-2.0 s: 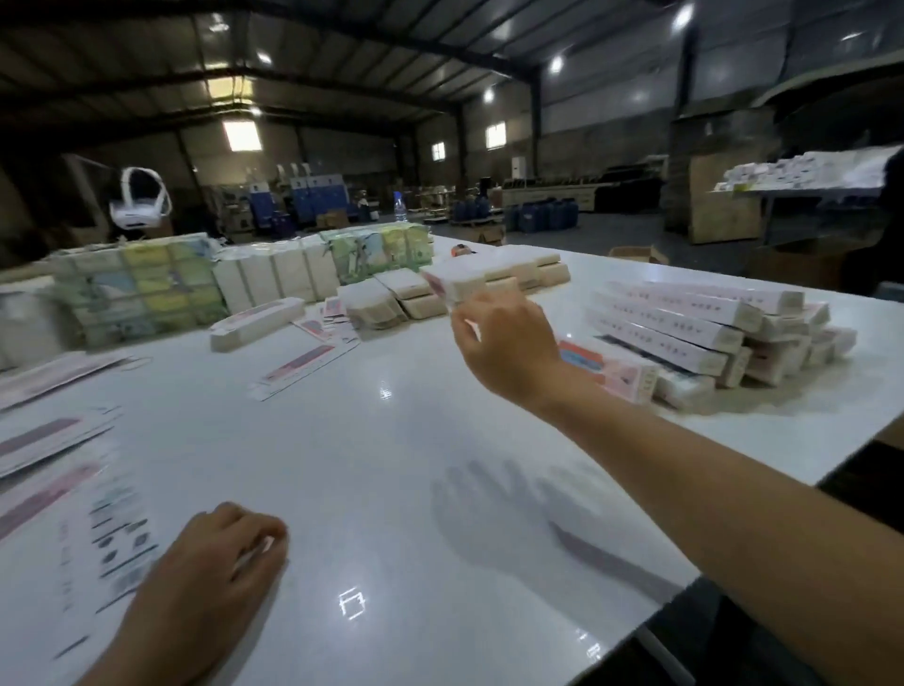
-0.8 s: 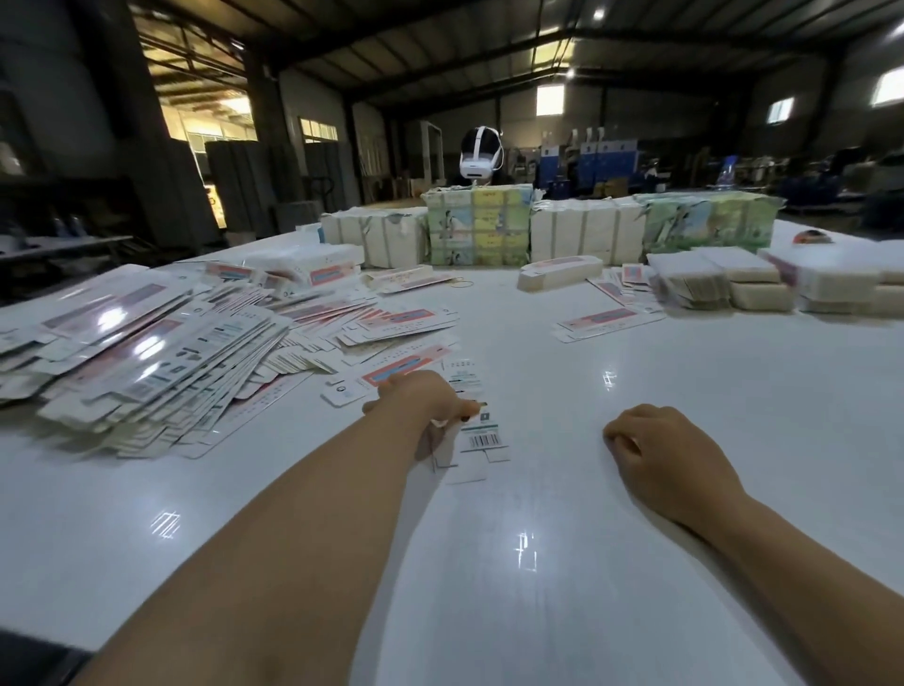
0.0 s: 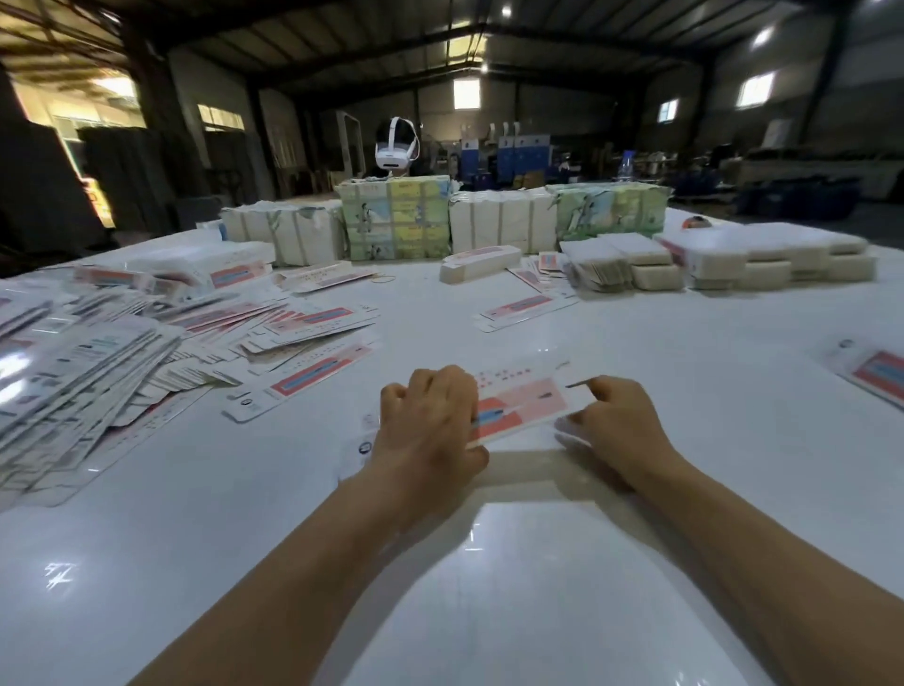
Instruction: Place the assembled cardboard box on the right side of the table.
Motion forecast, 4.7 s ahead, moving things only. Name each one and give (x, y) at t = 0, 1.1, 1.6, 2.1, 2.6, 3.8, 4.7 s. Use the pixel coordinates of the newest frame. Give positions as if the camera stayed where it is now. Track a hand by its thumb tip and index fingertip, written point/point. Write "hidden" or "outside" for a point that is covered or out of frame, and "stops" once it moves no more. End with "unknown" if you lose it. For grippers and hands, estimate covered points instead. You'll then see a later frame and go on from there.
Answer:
white and pink cardboard box: (466, 417) (448, 441) (444, 402) (446, 424) (424, 446) (439, 440) (438, 453)
left hand: (480, 429)/(470, 402) (529, 478)/(496, 382) (497, 411)/(449, 378) (519, 426)/(478, 398) (521, 433)/(483, 397) (527, 434)/(492, 365) (539, 458)/(492, 399)
right hand: (576, 410)/(553, 405) (529, 438)/(512, 418) (565, 379)/(559, 356) (534, 403)/(515, 388) (521, 410)/(523, 343) (560, 373)/(504, 385) (517, 393)/(522, 419)

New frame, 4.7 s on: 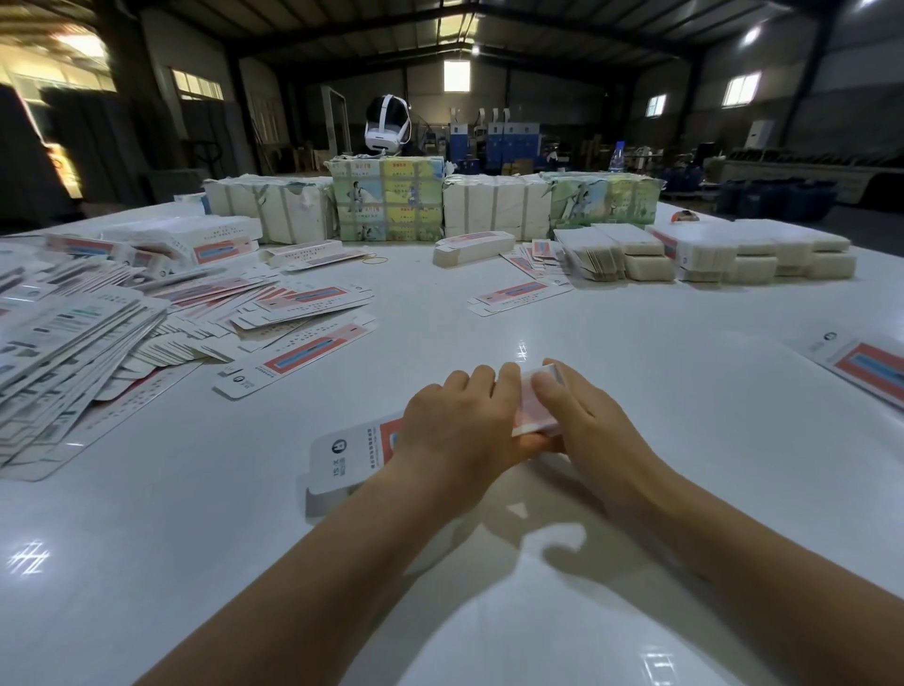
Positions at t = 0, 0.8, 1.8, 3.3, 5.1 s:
left hand: (546, 438)/(499, 378) (541, 418)/(497, 351) (553, 412)/(493, 366) (529, 415)/(479, 359) unknown
right hand: (531, 372)/(529, 399) (560, 369)/(527, 387) (544, 389)/(527, 401) (544, 378)/(531, 397) unknown

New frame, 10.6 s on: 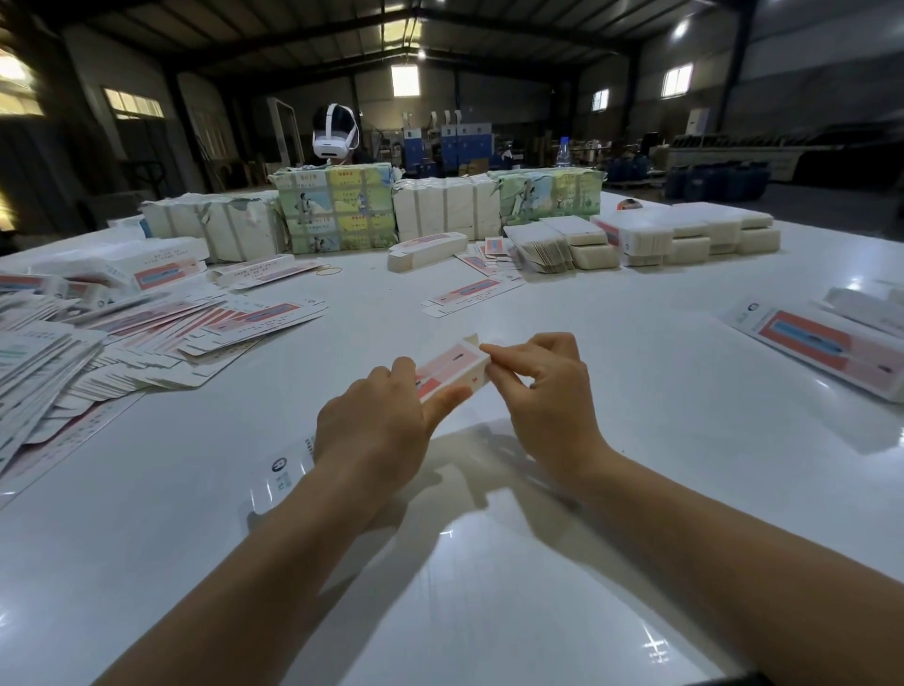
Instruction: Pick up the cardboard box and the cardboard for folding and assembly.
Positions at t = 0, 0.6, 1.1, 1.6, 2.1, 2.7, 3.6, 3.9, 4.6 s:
left hand: (460, 384)/(414, 380) (465, 401)/(416, 370) (473, 393)/(419, 367) (462, 399)/(414, 361) (484, 419)/(433, 367) (480, 400)/(421, 374) (479, 413)/(419, 377) (480, 412)/(415, 392) (486, 409)/(418, 380)
right hand: (493, 357)/(480, 334) (495, 362)/(478, 340) (493, 369)/(476, 337) (552, 308)/(551, 307) (479, 382)/(464, 381) (508, 339)/(462, 353) (495, 368)/(462, 384) (492, 367)/(469, 354) (486, 382)/(480, 389)

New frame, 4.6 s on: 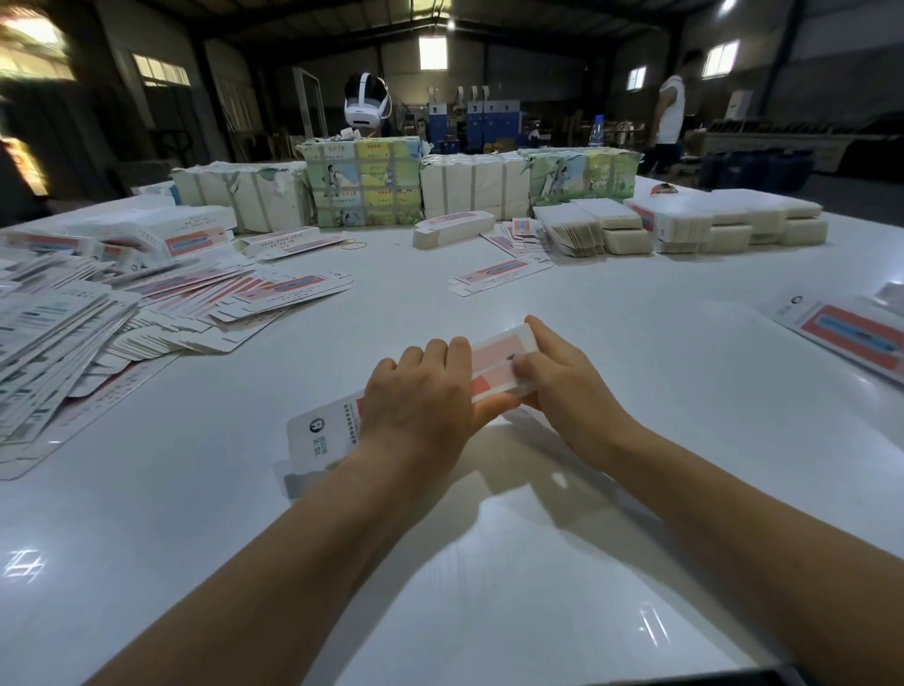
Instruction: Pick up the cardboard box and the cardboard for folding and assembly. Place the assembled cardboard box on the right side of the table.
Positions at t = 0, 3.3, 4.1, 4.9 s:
white and pink cardboard box: (420, 396) outside hidden hidden
left hand: (519, 384)/(448, 354) (516, 428)/(498, 418) (333, 311)/(327, 301) (270, 316)/(269, 316)
right hand: (517, 359)/(512, 365) (898, 239)/(884, 210) (504, 391)/(491, 399) (497, 388)/(486, 392)

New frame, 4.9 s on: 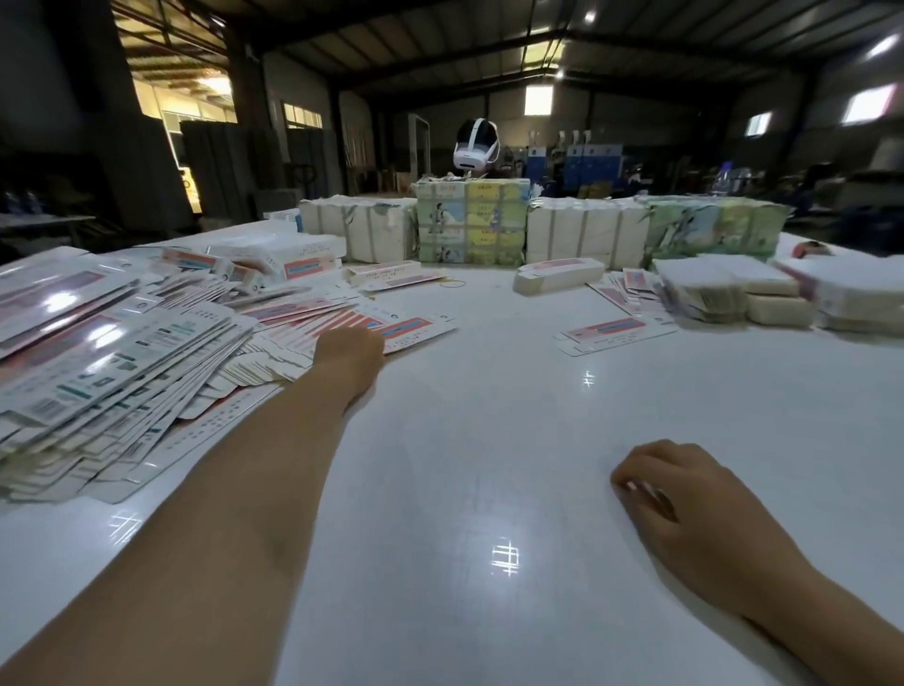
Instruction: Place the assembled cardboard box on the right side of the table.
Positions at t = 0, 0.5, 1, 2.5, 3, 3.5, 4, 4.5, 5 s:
white and pink cardboard box: (388, 334) (579, 414) (541, 446) (549, 463) (559, 480) (490, 444) (496, 444) (500, 447) (504, 443)
left hand: (367, 354)/(366, 353) (500, 439)/(525, 435) (631, 505)/(590, 397) (650, 578)/(628, 453) (682, 563)/(657, 444) (625, 465)/(571, 397) (625, 493)/(575, 418) (649, 496)/(585, 415) (628, 493)/(590, 414)
right hand: (624, 490)/(610, 493) (759, 403)/(719, 429) (679, 443)/(649, 445) (674, 511)/(667, 509) (689, 496)/(697, 526) (676, 455)/(661, 430) (684, 446)/(675, 407) (693, 452)/(709, 370) (726, 419)/(733, 380)

